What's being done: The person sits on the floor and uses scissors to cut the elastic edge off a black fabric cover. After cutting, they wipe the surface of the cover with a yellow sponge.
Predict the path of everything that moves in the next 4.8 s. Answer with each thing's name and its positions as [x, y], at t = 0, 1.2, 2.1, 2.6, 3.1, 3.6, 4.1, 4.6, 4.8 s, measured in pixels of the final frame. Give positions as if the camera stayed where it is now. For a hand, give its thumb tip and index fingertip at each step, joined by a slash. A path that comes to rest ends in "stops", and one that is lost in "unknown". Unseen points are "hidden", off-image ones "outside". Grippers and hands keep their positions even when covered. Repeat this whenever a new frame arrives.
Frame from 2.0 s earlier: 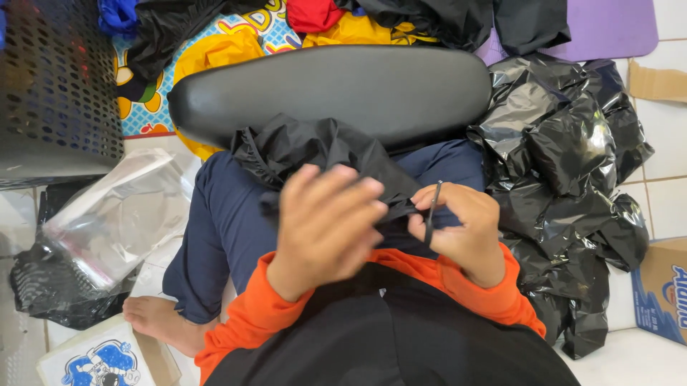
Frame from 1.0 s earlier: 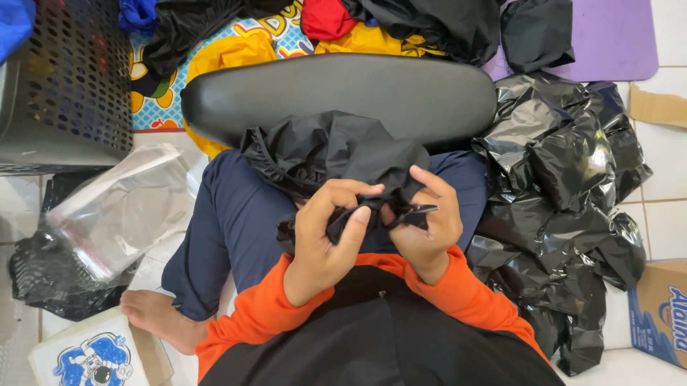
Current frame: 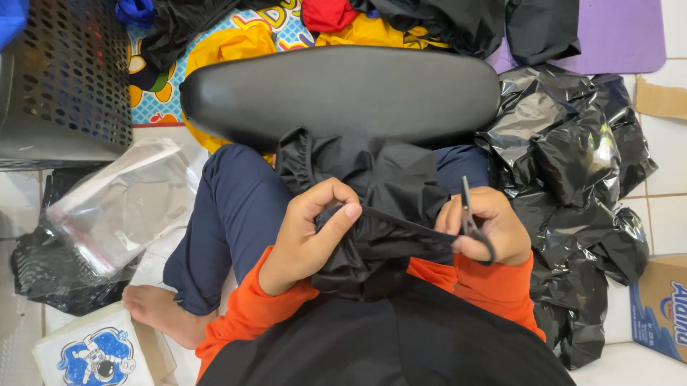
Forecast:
black fabric cover with elastic edge: [365, 204] [389, 200] [384, 190] [376, 180] [361, 179] [385, 197] [381, 196] [384, 190] [387, 189]
black-handled scissors: [469, 218] [498, 184] [484, 193] [507, 213] [419, 192] [488, 193] [488, 187] [490, 177] [493, 171]
left hand: [355, 199]/[359, 215] [348, 223]/[374, 214] [329, 184]/[346, 166] [355, 190]/[376, 171] [325, 183]/[346, 178] [312, 205]/[334, 214] [309, 202]/[328, 210] [297, 176]/[332, 205] [315, 185]/[344, 199]
right hand: [454, 237]/[452, 238] [483, 202]/[480, 195] [459, 205]/[462, 199] [449, 210]/[476, 211] [395, 198]/[402, 186] [471, 211]/[473, 202] [474, 206]/[477, 195] [471, 188]/[478, 181] [477, 185]/[482, 178]

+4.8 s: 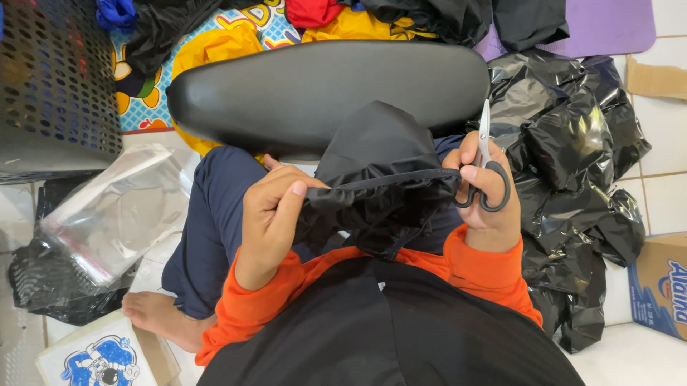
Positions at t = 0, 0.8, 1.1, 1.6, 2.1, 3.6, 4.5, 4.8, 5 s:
black fabric cover with elastic edge: [376, 180] [377, 165] [391, 148] [363, 173] [362, 167] [378, 161] [369, 175] [367, 174] [375, 177]
black-handled scissors: [483, 157] [478, 173] [446, 183] [460, 213] [436, 221] [443, 179] [475, 225] [477, 217] [452, 271]
left hand: [301, 179]/[331, 193] [273, 172]/[300, 184] [414, 216]/[393, 177] [381, 196]/[385, 192] [377, 204]/[389, 195] [390, 217]/[400, 223] [394, 220]/[390, 213] [386, 207]/[387, 206] [384, 214]/[386, 205]
right hand: [468, 171]/[472, 164] [445, 194]/[460, 181] [413, 207]/[427, 189] [408, 230]/[431, 216] [388, 225]/[411, 216] [425, 188]/[433, 179] [416, 241]/[430, 214] [427, 249]/[436, 209] [468, 327]/[417, 274]

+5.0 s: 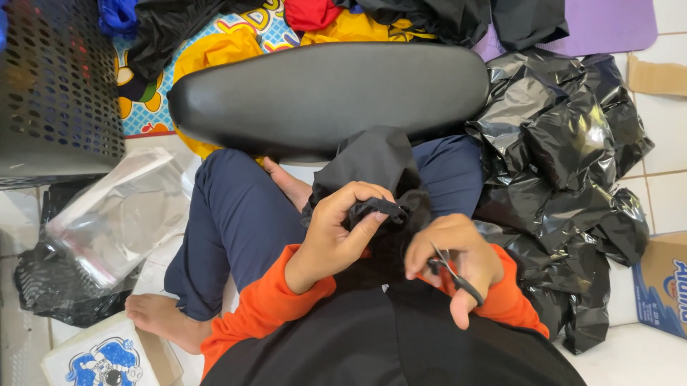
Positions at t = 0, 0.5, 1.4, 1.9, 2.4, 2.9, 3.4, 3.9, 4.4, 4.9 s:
black-handled scissors: [451, 272] [419, 247] [422, 243] [420, 242] [417, 243] [418, 244] [417, 242] [440, 248] [421, 252] [420, 249]
left hand: [383, 216]/[385, 207] [385, 217]/[391, 216] [385, 218]/[398, 214] [387, 220]/[400, 218] stops
right hand: [467, 328]/[417, 276] [451, 291]/[407, 277] [455, 281]/[411, 271] [456, 280]/[412, 274] [448, 280]/[409, 274] [441, 281]/[418, 274] [436, 281]/[416, 270] [482, 302]/[428, 278] [440, 294]/[417, 282] [436, 290]/[418, 279]

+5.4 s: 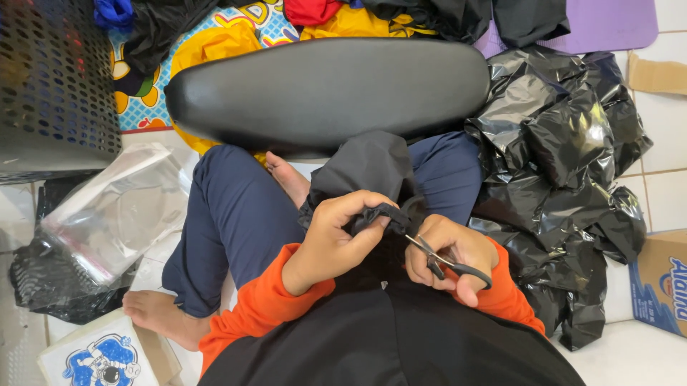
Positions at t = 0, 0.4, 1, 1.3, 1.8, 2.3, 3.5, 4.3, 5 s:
black fabric cover with elastic edge: [368, 182] [370, 183] [369, 183] [369, 183] [369, 185] [368, 186] [367, 184] [367, 188] [398, 188]
black-handled scissors: [434, 255] [426, 250] [424, 251] [422, 250] [423, 248] [421, 249] [412, 223] [444, 205] [521, 246]
left hand: [382, 218]/[396, 214] [382, 217]/[394, 216] [385, 220]/[396, 222] [385, 221]/[396, 223] [389, 224]/[403, 223] [387, 224]/[404, 224] [383, 219]/[378, 201] [350, 204]/[334, 210] [384, 212]/[347, 223]
right hand: [476, 308]/[427, 286] [460, 298]/[425, 283] [453, 293]/[426, 281] [451, 291]/[429, 281] [448, 287]/[427, 278] [447, 292]/[426, 280] [381, 221]/[397, 206] [407, 201]/[436, 219] [467, 220]/[505, 249]

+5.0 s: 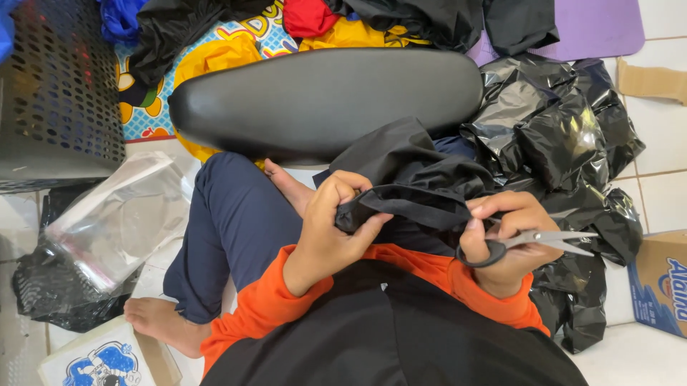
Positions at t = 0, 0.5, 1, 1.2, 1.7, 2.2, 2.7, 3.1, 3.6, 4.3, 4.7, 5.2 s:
black fabric cover with elastic edge: [399, 184] [390, 194] [389, 194] [387, 193] [384, 191] [385, 192] [385, 192] [385, 192] [388, 196] [386, 202] [408, 223] [394, 210]
black-handled scissors: [521, 240] [458, 262] [433, 235] [430, 227] [428, 221] [428, 219] [427, 218] [425, 218] [464, 231] [487, 190] [504, 195] [465, 191]
left hand: [386, 208]/[350, 218] [389, 217]/[380, 202] [384, 216]/[393, 215] [384, 215]/[393, 215] [385, 212]/[397, 211] [384, 214]/[397, 209] [383, 214]/[396, 210] [383, 214]/[394, 211] [380, 215]/[392, 214] [334, 191]/[340, 189] [325, 178]/[336, 181] [336, 190]/[325, 145]
right hand: [467, 215]/[505, 244] [414, 283]/[425, 245] [402, 238]/[426, 216] [405, 234]/[427, 217] [413, 227]/[429, 215] [415, 223]/[427, 212] [418, 219]/[428, 210] [419, 217]/[429, 210] [417, 236]/[451, 220] [458, 202]/[470, 195] [503, 224]/[503, 226] [449, 213]/[450, 212]

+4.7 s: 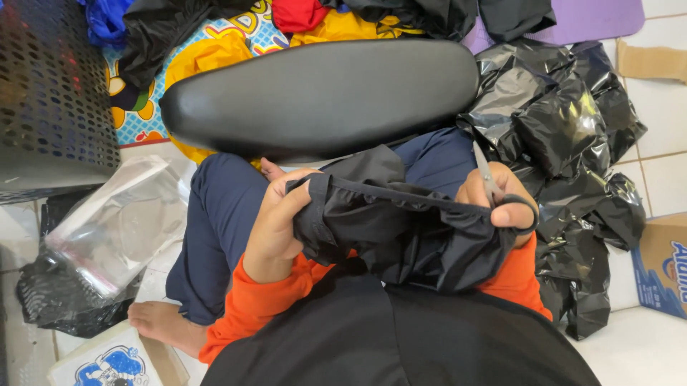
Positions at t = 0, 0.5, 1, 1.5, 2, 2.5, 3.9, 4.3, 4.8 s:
black fabric cover with elastic edge: [397, 220] [384, 207] [375, 197] [372, 197] [369, 205] [373, 207] [355, 205] [351, 212] [367, 190]
black-handled scissors: [492, 188] [454, 185] [460, 184] [506, 192] [531, 216] [496, 211] [427, 213] [416, 246] [487, 197]
left hand: [312, 178]/[324, 180] [322, 190]/[309, 144] [365, 202]/[361, 190] [308, 186]/[299, 183] [296, 207]/[283, 211] [357, 251]/[350, 206] [350, 216]/[384, 221] [308, 206]/[340, 213] [281, 218]/[321, 204]
right hand: [491, 217]/[492, 219] [439, 208]/[441, 207] [448, 228]/[441, 190] [473, 229]/[482, 192] [470, 235]/[507, 211] [441, 237]/[473, 209] [408, 232]/[400, 209] [402, 257]/[403, 250] [446, 202]/[459, 192]

